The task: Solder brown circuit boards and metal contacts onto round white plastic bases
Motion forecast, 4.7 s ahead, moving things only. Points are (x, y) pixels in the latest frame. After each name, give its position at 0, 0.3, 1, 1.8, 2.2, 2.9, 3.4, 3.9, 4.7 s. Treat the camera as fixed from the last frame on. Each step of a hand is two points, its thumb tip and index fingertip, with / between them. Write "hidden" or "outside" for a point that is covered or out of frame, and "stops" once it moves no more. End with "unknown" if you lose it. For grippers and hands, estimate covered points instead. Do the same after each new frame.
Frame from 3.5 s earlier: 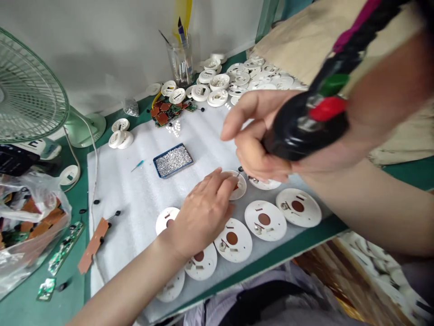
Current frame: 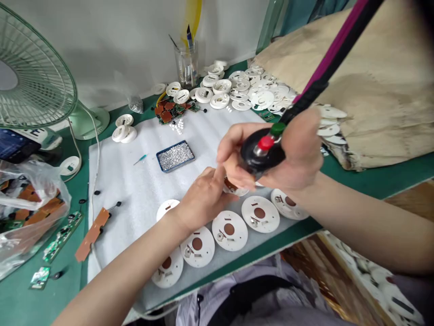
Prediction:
blue and black electric screwdriver: (262, 152) (291, 133) (280, 141) (153, 108) stops
round white plastic base with circuit board: (234, 185) (233, 183) (232, 184) (228, 172) (224, 173) (241, 171) (243, 181) (239, 182) (237, 183)
flat white plastic cover disc: hidden hidden hidden hidden (317, 159) (327, 156) (324, 167) (323, 168) (297, 160)
left hand: (237, 194)/(232, 186) (235, 195)/(232, 176) (233, 195)/(231, 183) (227, 172)/(237, 161) (228, 173)/(233, 163) (241, 176)/(246, 167) (247, 172)/(248, 168) (241, 183)/(246, 186) (236, 200)/(252, 189)

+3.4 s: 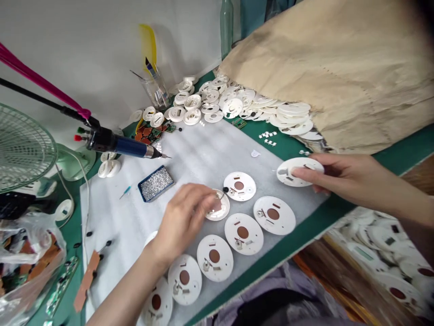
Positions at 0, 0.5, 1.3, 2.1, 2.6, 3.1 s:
blue and black electric screwdriver: (119, 145) (119, 145) (119, 145) (119, 145) (119, 145) (185, 152)
flat white plastic cover disc: (300, 172) (296, 175) (266, 173) (217, 206) (213, 206) (213, 206)
left hand: (217, 196)/(220, 190) (217, 205)/(225, 206) (217, 223)/(231, 208) (214, 219)/(211, 204) (194, 256)/(202, 246) (153, 181)/(155, 182)
right hand: (288, 172)/(295, 175) (289, 179)/(294, 180) (266, 182)/(268, 183) (218, 198)/(213, 194) (219, 191)/(207, 188) (148, 188)/(165, 169)

